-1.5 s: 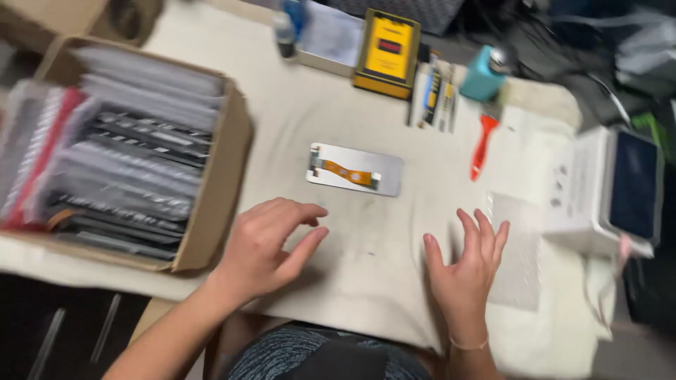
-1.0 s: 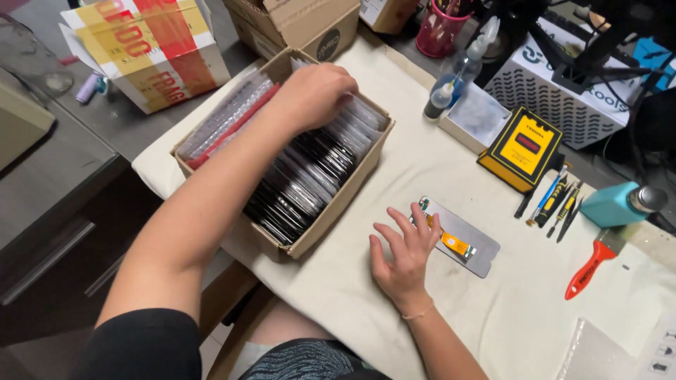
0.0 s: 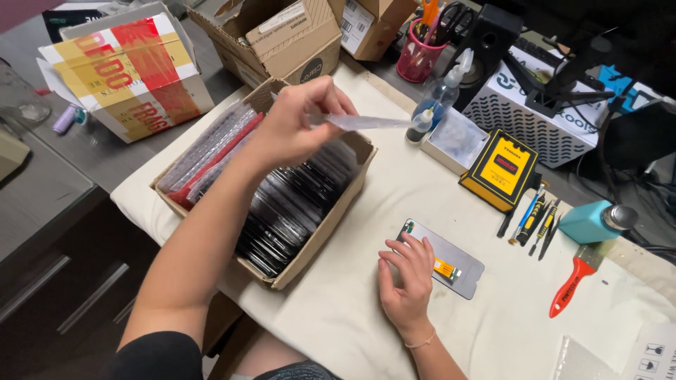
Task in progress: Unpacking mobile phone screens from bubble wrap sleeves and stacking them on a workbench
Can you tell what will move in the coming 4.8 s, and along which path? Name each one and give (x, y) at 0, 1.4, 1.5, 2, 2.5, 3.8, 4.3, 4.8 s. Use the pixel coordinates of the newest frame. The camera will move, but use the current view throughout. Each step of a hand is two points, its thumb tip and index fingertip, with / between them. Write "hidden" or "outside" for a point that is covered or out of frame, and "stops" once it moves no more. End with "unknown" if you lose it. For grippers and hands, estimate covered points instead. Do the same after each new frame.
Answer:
phone screen with grey back and black ends: hidden (449, 219) (448, 219) (487, 236) (524, 242) (437, 256) (446, 263) (446, 263)
clear bubble wrap sleeve: (354, 122) (490, 224) (486, 222) (479, 211) (466, 203) (536, 180) (536, 229) (620, 335)
left hand: (344, 126)/(336, 120) (467, 235)/(507, 210) (462, 231)/(510, 214) (445, 237)/(502, 195) (432, 235)/(484, 177) (469, 186)/(465, 134) (517, 272)/(501, 214) (530, 328)/(536, 265)
right hand: (386, 260)/(381, 258) (502, 256)/(507, 249) (492, 258)/(501, 247) (518, 249)/(515, 248) (575, 256)/(567, 255) (467, 268)/(492, 302) (478, 294)/(506, 233) (553, 343)/(624, 344)

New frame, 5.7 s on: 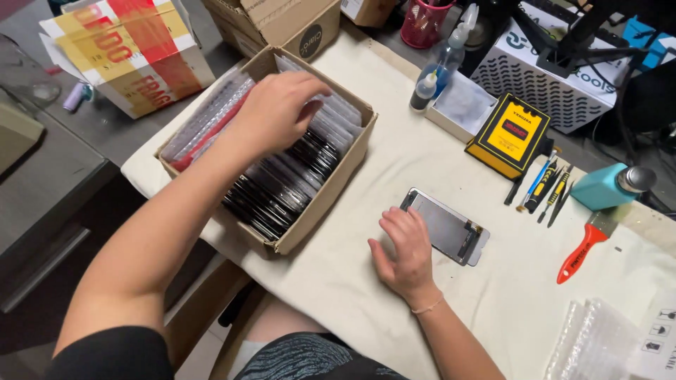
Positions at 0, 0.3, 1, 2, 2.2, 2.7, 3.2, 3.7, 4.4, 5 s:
phone screen with silver back and black flex cable: hidden hidden (441, 201) (471, 214) (497, 216) (538, 217) (482, 194) (443, 230) (451, 235) (448, 238)
clear bubble wrap sleeve: hidden hidden (499, 199) (511, 193) (507, 163) (487, 144) (512, 81) (491, 87) (592, 143) (651, 369)
left hand: (317, 104)/(326, 96) (319, 107)/(337, 96) (458, 159)/(476, 150) (463, 238)/(526, 185) (432, 202)/(497, 165) (417, 181)/(464, 135) (465, 121)/(430, 58) (466, 113)/(425, 61) (507, 193)/(480, 118) (534, 277)/(517, 190)
right hand: (374, 239)/(382, 224) (383, 237)/(391, 224) (518, 241)/(524, 228) (520, 233)/(515, 230) (564, 237)/(555, 235) (597, 249)/(605, 237) (532, 237)/(525, 235) (491, 257)/(487, 263) (485, 257)/(499, 247) outside

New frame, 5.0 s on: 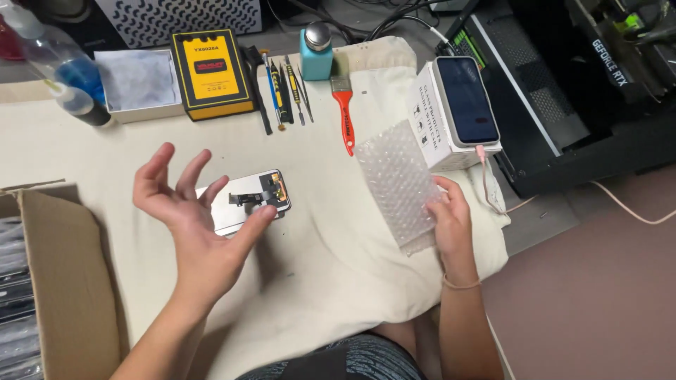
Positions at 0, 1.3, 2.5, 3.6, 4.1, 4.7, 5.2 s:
clear bubble wrap sleeve: (398, 182) (311, 246) (311, 246) (311, 246) (311, 246) (311, 246) hidden
phone screen with blue patch on back: hidden hidden (192, 190) (286, 101) (264, 189) (237, 209) (246, 206)
clear bubble wrap sleeve: hidden hidden (197, 184) (39, 125) outside (31, 132) (337, 165)
left hand: (267, 211)/(169, 161) outside (182, 183)/(208, 148) (112, 153)/outside (56, 157)/outside (128, 156)/outside (334, 201)/(318, 180)
right hand: (430, 203)/(430, 181) (235, 251)/(223, 263) (263, 185)/(255, 175) (344, 95)/(342, 81) (296, 162)/(292, 153) (267, 181)/(278, 178) (375, 194)/(383, 157)

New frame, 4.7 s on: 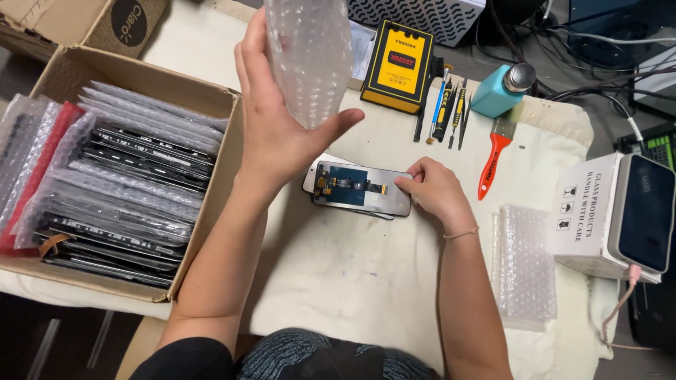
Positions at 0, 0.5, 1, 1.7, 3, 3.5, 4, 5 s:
phone screen with blue patch on back: (362, 189) (377, 197) stops
clear bubble wrap sleeve: (308, 58) (490, 202) (527, 269) (534, 219) (549, 220) stops
phone screen in clear plastic bag: hidden hidden hidden hidden hidden hidden (381, 208) (139, 153)
left hand: (364, 111)/(262, 12) (484, 236)/(466, 207) (550, 277)/(502, 249) (507, 269)/(501, 247) (197, 102)/(201, 97) (164, 92)/(173, 98) (385, 156)/(393, 156) (176, 167)/(179, 139)
right hand: (399, 179)/(409, 181) (512, 249)/(540, 219) (538, 298)/(558, 269) (535, 280)/(576, 254) (462, 268)/(484, 265) (440, 255)/(449, 249) (469, 221)/(470, 179) (441, 209)/(437, 182)

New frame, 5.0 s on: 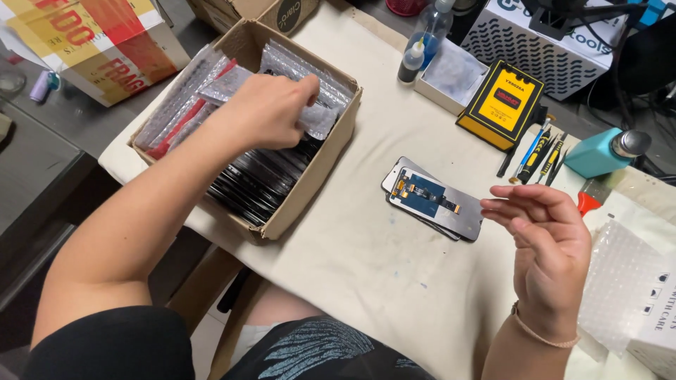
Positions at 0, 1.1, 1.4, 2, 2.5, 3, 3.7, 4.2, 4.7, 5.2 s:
phone screen in clear plastic bag: (269, 103) (285, 121) stops
phone screen with dark grey back: hidden (545, 177) (520, 180) (471, 171) (579, 174) (582, 134) (445, 199) (452, 200) stops
bubble wrap sleeve with handwritten label: hidden (546, 171) (522, 171) (476, 166) (453, 110) (443, 77) (419, 74) (478, 118) (613, 263) (637, 282)
left hand: (292, 122)/(302, 101) (585, 151)/(607, 117) (516, 202)/(568, 127) (449, 183)/(521, 152) (435, 145)/(470, 64) (466, 109)/(458, 74) (450, 81)/(409, 38) (513, 188)/(458, 102) (518, 218)/(496, 126) (521, 225)/(519, 158)
right hand: (517, 219)/(519, 194) (604, 201)/(641, 192) (594, 199)/(608, 201) (511, 193)/(517, 185) (641, 203)/(637, 221) (550, 190)/(577, 167) (477, 220)/(464, 208) (451, 262)/(441, 223) (612, 322)/(631, 309) (630, 325)/(664, 329)

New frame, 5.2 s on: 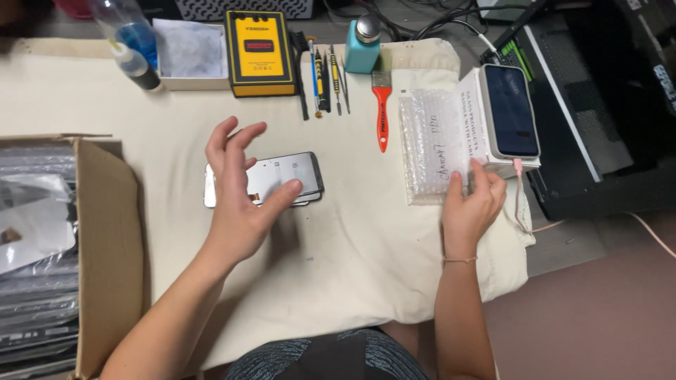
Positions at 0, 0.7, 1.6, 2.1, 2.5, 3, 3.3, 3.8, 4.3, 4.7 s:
bubble wrap sleeve with handwritten label: (438, 142) (418, 152) stops
pale phone screen in bubble wrap sleeve: hidden hidden outside outside outside (224, 236) (273, 168) (245, 156) (269, 149) (292, 119)
left hand: (303, 187)/(262, 126) outside outside outside outside (151, 227)/(160, 218) (314, 242)/(261, 114) (282, 193)/(249, 115) (290, 195)/(245, 105) (219, 137)/(158, 55)
right hand: (454, 176)/(471, 164) (207, 250)/(199, 249) (216, 237)/(210, 237) (216, 240)/(210, 242) (217, 238)/(213, 240) (317, 176)/(268, 174) (323, 144)/(313, 127) (305, 147)/(303, 130) (325, 132)/(315, 130) (337, 117)/(332, 107)

